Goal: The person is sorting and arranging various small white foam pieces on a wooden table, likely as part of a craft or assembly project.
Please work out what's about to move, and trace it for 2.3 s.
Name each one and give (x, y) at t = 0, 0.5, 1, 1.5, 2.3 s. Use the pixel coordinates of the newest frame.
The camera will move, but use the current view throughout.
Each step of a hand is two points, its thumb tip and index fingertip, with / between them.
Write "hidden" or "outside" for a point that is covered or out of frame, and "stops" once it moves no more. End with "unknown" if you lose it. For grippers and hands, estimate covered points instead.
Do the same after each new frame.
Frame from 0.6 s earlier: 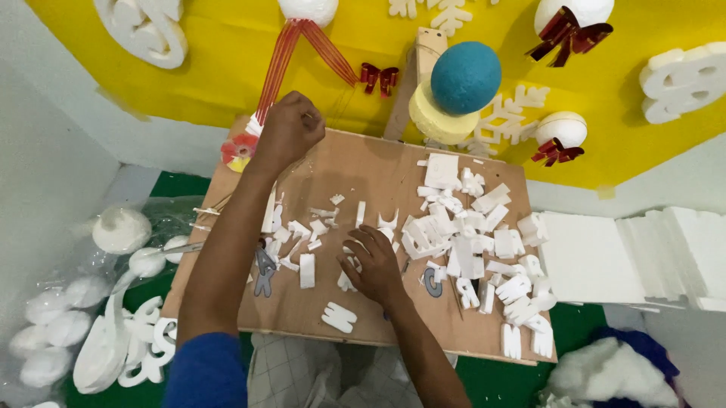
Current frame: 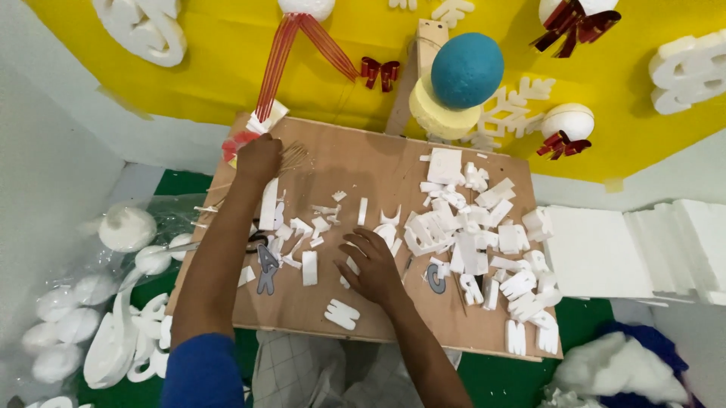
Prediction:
long white foam block: (269, 204) (269, 204) (271, 212) (280, 191) (349, 224)
left hand: (280, 159)/(277, 153) (273, 191)/(263, 184) (275, 193)/(265, 183) (283, 199)/(273, 184) (294, 224)/(280, 201)
right hand: (339, 261)/(340, 248) (344, 269)/(345, 256) (342, 271)/(344, 258) (341, 273)/(342, 260) (335, 242)/(346, 224)

